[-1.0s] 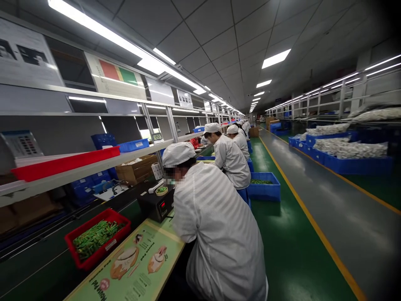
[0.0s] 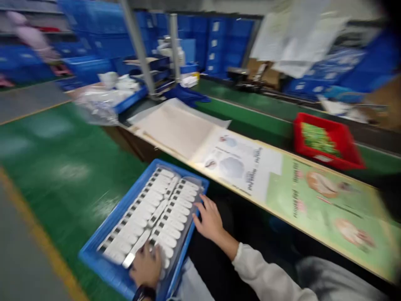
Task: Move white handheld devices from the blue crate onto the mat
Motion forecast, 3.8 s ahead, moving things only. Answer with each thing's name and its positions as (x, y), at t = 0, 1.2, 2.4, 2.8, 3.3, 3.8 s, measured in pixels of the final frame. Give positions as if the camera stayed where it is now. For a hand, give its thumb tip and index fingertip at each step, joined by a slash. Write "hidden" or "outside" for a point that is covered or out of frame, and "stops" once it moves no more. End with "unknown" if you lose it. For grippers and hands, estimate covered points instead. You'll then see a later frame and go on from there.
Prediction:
left hand: (156, 244)/(149, 241) (156, 247)/(147, 244) (161, 246)/(152, 239) (158, 254)/(152, 237) (150, 249)/(146, 243) (158, 248)/(150, 240)
right hand: (193, 214)/(193, 204) (151, 240)/(155, 232) (156, 243)/(157, 229) (155, 245)/(154, 231) (158, 246)/(157, 231) (160, 242)/(157, 228)

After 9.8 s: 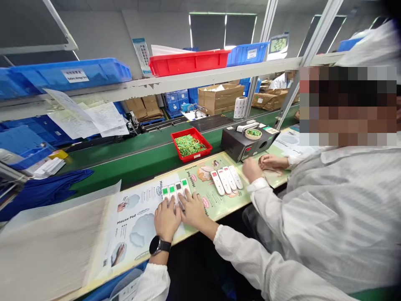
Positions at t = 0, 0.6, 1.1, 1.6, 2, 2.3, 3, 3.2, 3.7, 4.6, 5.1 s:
bunch of four white handheld devices: (176, 193) (205, 191) (195, 198) (197, 194) (155, 240) stops
left hand: (176, 205)/(174, 196) (197, 204)/(191, 192) outside outside outside outside outside outside outside outside outside
right hand: (178, 205)/(178, 193) (200, 202)/(201, 191) (197, 211)/(197, 198) (196, 202)/(210, 187) (158, 262)/(159, 235) outside outside outside outside outside outside

